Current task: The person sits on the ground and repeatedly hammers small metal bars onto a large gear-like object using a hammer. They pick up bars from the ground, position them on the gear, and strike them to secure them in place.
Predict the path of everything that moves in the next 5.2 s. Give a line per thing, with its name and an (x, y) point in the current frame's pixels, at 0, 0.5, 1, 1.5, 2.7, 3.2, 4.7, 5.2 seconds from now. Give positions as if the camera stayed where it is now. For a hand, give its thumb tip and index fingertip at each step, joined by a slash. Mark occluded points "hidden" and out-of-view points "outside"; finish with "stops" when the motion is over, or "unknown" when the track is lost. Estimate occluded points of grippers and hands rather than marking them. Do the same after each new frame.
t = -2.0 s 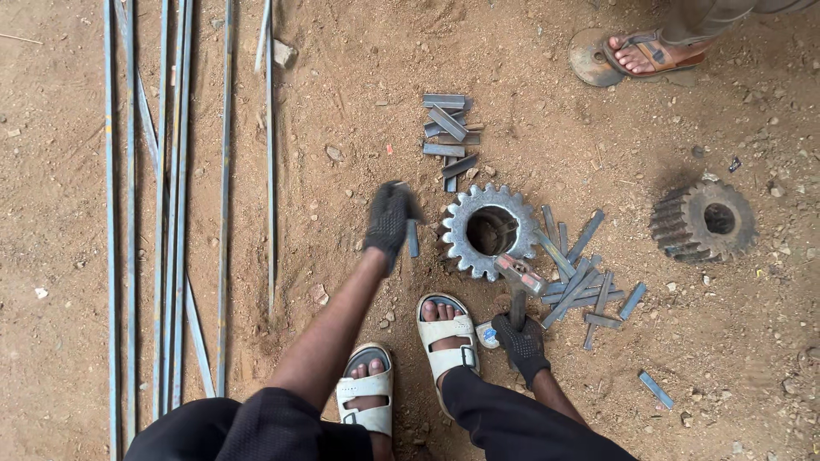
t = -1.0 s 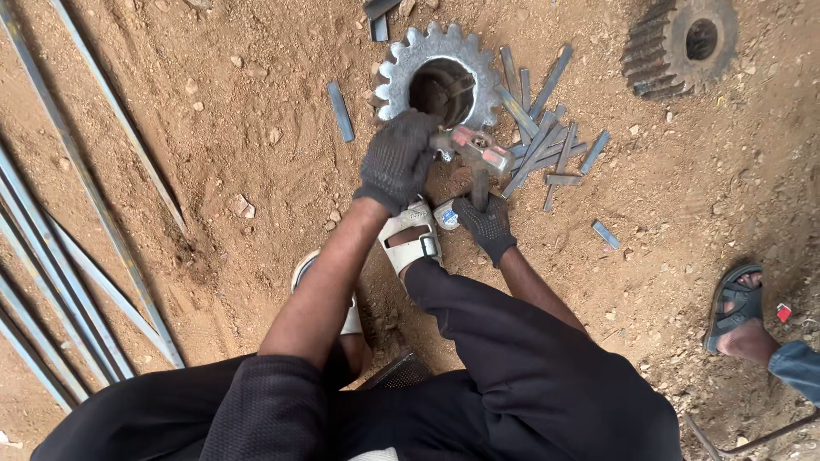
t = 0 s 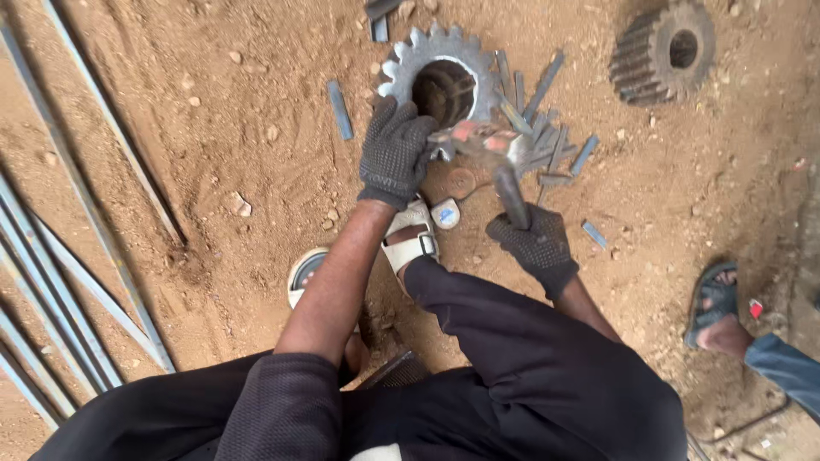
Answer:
steel-handled hammer: (497, 164) (489, 158) (481, 222) (505, 222) stops
short dark metal bar: (438, 136) (429, 134) (398, 113) (255, 130) (260, 134) (334, 168) (399, 116) (398, 104)
short blue-grey metal bar: (340, 110) (340, 110) (340, 110) (340, 110) (314, 132) (338, 174) (406, 111) (405, 98)
long flat metal bar: (514, 117) (514, 117) (514, 117) (514, 117) (514, 117) hidden (495, 105) (505, 93)
left hand: (428, 145)/(425, 124) (426, 139)/(424, 117) (399, 126)/(396, 106) (280, 137)/(246, 101) (172, 124)/(243, 86) (284, 133)/(340, 128) (386, 77)/(402, 75) (360, 64)/(405, 60)
right hand: (484, 224)/(492, 220) (473, 215)/(487, 189) (494, 235)/(503, 233) (526, 214)/(542, 194) (319, 108)/(326, 81) (418, 142)/(429, 99) (501, 141)/(524, 138) (512, 124)/(513, 125)

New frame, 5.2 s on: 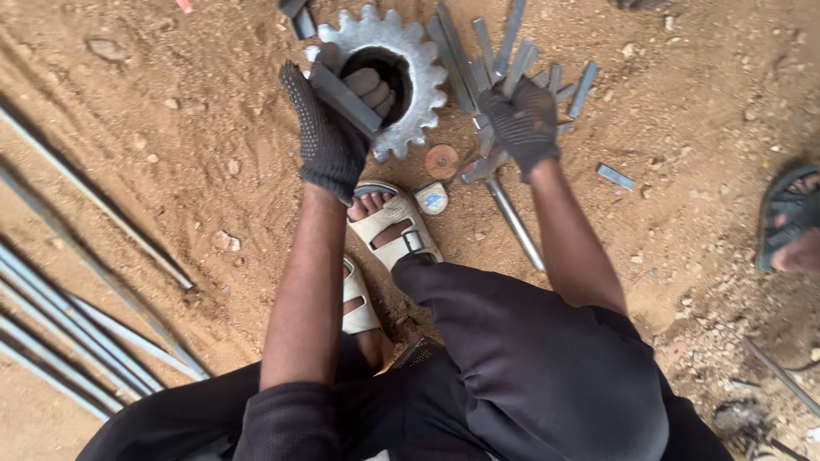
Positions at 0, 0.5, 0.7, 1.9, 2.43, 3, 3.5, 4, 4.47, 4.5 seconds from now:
long flat metal bar: (455, 58) (348, 126) (346, 131) (329, 115) (330, 127) (343, 120) (351, 108) stops
bunch of long flat metal bars: (525, 79) (525, 79) (525, 79) (525, 79) (525, 79) (525, 79) (525, 79) (525, 79) (516, 102) (515, 101)
short blue-grey metal bar: (582, 88) (582, 88) (582, 88) (582, 88) (582, 88) (584, 84) (585, 81) (557, 80) hidden hidden
left hand: (284, 77)/(339, 50) (287, 69)/(329, 55) (289, 72)/(325, 56) (298, 70)/(326, 68) (284, 82)/(313, 75) (327, 97)/(347, 84) (322, 85)/(356, 60) stops
right hand: (476, 88)/(478, 88) (456, 52)/(480, 42) (452, 89)/(490, 64) (348, 158)/(345, 109) (430, 139)/(420, 109) outside (564, 94)/(575, 102) (547, 91)/(550, 117) (500, 96)/(554, 78) (499, 98)/(553, 79)

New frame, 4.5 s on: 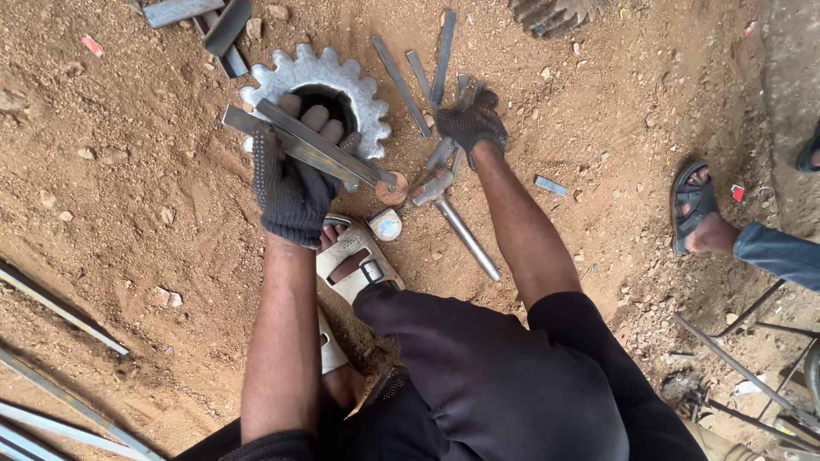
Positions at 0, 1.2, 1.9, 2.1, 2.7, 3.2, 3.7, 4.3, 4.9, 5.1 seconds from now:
bunch of long flat metal bars: (455, 128) (341, 160) (290, 169) (285, 163) (284, 161) (291, 166) (292, 168) (303, 158) (302, 155) (305, 149)
left hand: (262, 134)/(294, 105) (230, 149)/(285, 109) (248, 150)/(281, 113) (252, 143)/(280, 109) (253, 144)/(278, 109) (264, 144)/(286, 111) (260, 148)/(284, 113) (250, 149)/(293, 106) (265, 146)/(281, 109) (270, 151)/(284, 109)
right hand: (440, 124)/(487, 102) (355, 165)/(346, 123) (405, 59)/(404, 59) (426, 62)/(431, 72) (406, 112)/(424, 88) (388, 96)/(415, 77) (384, 117)/(425, 71) (384, 176)/(380, 142) (459, 113)/(458, 127) (454, 117)/(463, 132)

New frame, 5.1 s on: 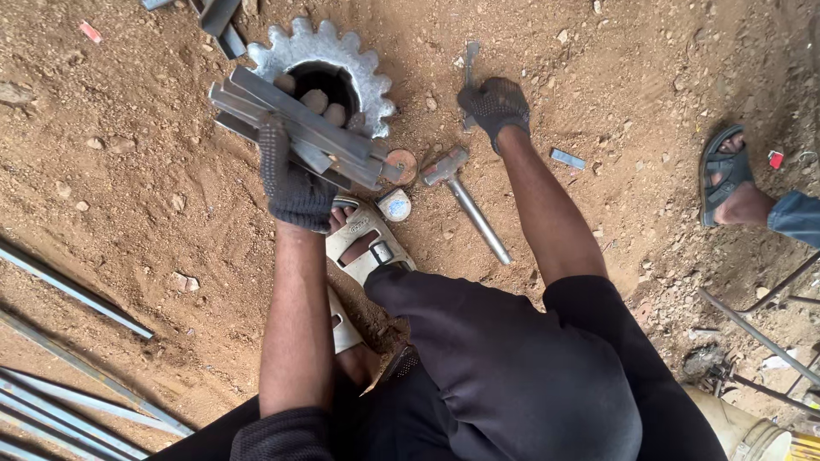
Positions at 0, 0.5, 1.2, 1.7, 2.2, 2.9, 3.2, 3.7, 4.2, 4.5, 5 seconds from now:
bunch of long flat metal bars: (301, 128) (299, 133) (303, 131) (301, 128) (315, 134) (308, 120) (310, 122) (307, 126) (309, 160) (286, 166) (157, 227)
short blue metal bar: (568, 159) (568, 159) (568, 159) (568, 159) (568, 159) (565, 147) (567, 148) (534, 125) (263, 218) (256, 191) (135, 258)
left hand: (269, 131)/(282, 86) (264, 125)/(280, 83) (269, 123)/(286, 86) (268, 124)/(286, 83) (245, 132)/(294, 88) (275, 118)/(293, 74) (267, 122)/(298, 77) (259, 118)/(301, 77) (249, 163)/(299, 104) (223, 178)/(263, 122) (113, 269)/(120, 212)
right hand: (462, 92)/(471, 108) (458, 93)/(467, 108) (471, 87)/(483, 106) (467, 113)/(481, 120) (454, 110)/(455, 119) (562, 142)/(575, 140) (566, 154)/(574, 141) (532, 106)/(540, 126) (274, 216)/(300, 184) outside outside

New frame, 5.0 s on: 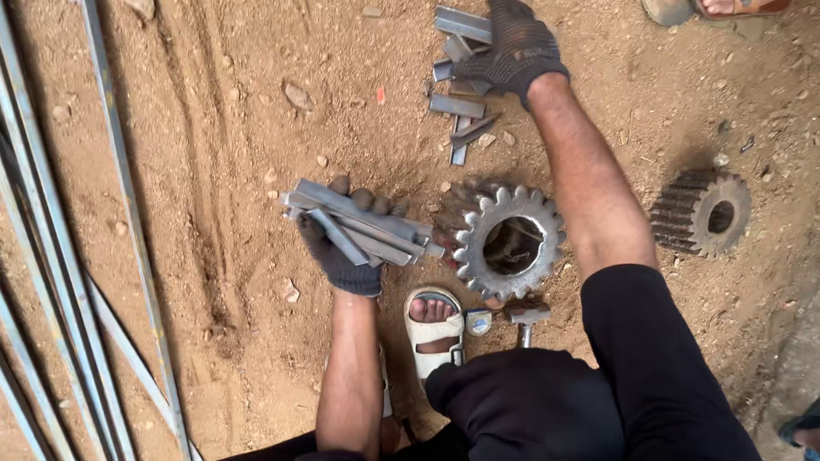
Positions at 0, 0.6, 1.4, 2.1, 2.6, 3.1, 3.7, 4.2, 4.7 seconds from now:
bunch of long flat metal bars: (359, 223) (345, 212) (326, 205) (334, 200) (350, 192) (355, 190) (335, 183) (349, 195) (346, 200)
short blue metal bar: (337, 237) (318, 226) (298, 228) (308, 221) (325, 210) (330, 211) (339, 210) (336, 228) (315, 234)
bunch of short metal bars: (461, 54) (455, 78) (444, 77) (443, 75) (446, 69) (454, 69) (349, 183) (340, 194) (356, 186)
left hand: (300, 231)/(344, 197) (278, 210)/(315, 165) (264, 207)/(294, 169) (277, 196)/(304, 161) (293, 182)/(325, 155) (286, 182)/(327, 139) (292, 187)/(331, 136) (293, 208)/(339, 145) (272, 219)/(323, 149)
right hand: (450, 78)/(480, 6) (442, 113)/(458, 25) (441, 107)/(466, 63) (440, 101)/(465, 57) (439, 102)/(468, 33) (446, 95)/(456, 71) (370, 206)/(355, 175) (348, 226)/(332, 148) (422, 107)/(451, 108)

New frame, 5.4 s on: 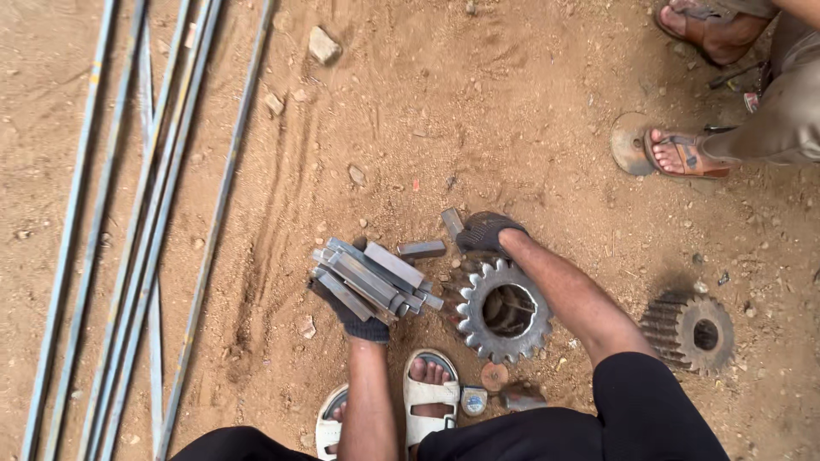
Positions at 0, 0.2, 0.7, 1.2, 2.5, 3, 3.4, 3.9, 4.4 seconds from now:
bunch of long flat metal bars: (372, 280) (372, 280) (376, 273) (376, 266) (338, 294) (359, 298) (401, 280) (342, 338) (392, 306)
short blue metal bar: (343, 295) (343, 296) (351, 291) (351, 284) (309, 314) (324, 315) (384, 293) (307, 361) (349, 326)
bunch of short metal bars: (379, 271) (379, 271) (385, 265) (380, 263) (345, 289) (367, 291) (414, 272) (363, 318) (406, 290)
short grey metal bar: (454, 225) (462, 189) (449, 229) (409, 255) (363, 280) (385, 286) hidden hidden hidden
short blue-grey metal bar: (422, 248) (422, 248) (422, 248) (422, 248) (402, 229) (460, 279) (471, 372) outside (464, 363)
left hand: (308, 279)/(352, 237) (307, 284)/(350, 242) (318, 268)/(354, 240) (312, 276)/(352, 230) (271, 299)/(318, 258) (288, 299)/(350, 263) (334, 280)/(403, 231) (191, 345)/(325, 233) (274, 293)/(387, 223)
right hand: (455, 242)/(462, 239) (469, 195)/(485, 218) (464, 242)/(468, 243) (423, 189)/(432, 187) (397, 236)/(407, 225) (447, 295)/(464, 271) (439, 343)/(464, 293) (388, 398)/(457, 336) (465, 354)/(495, 310)

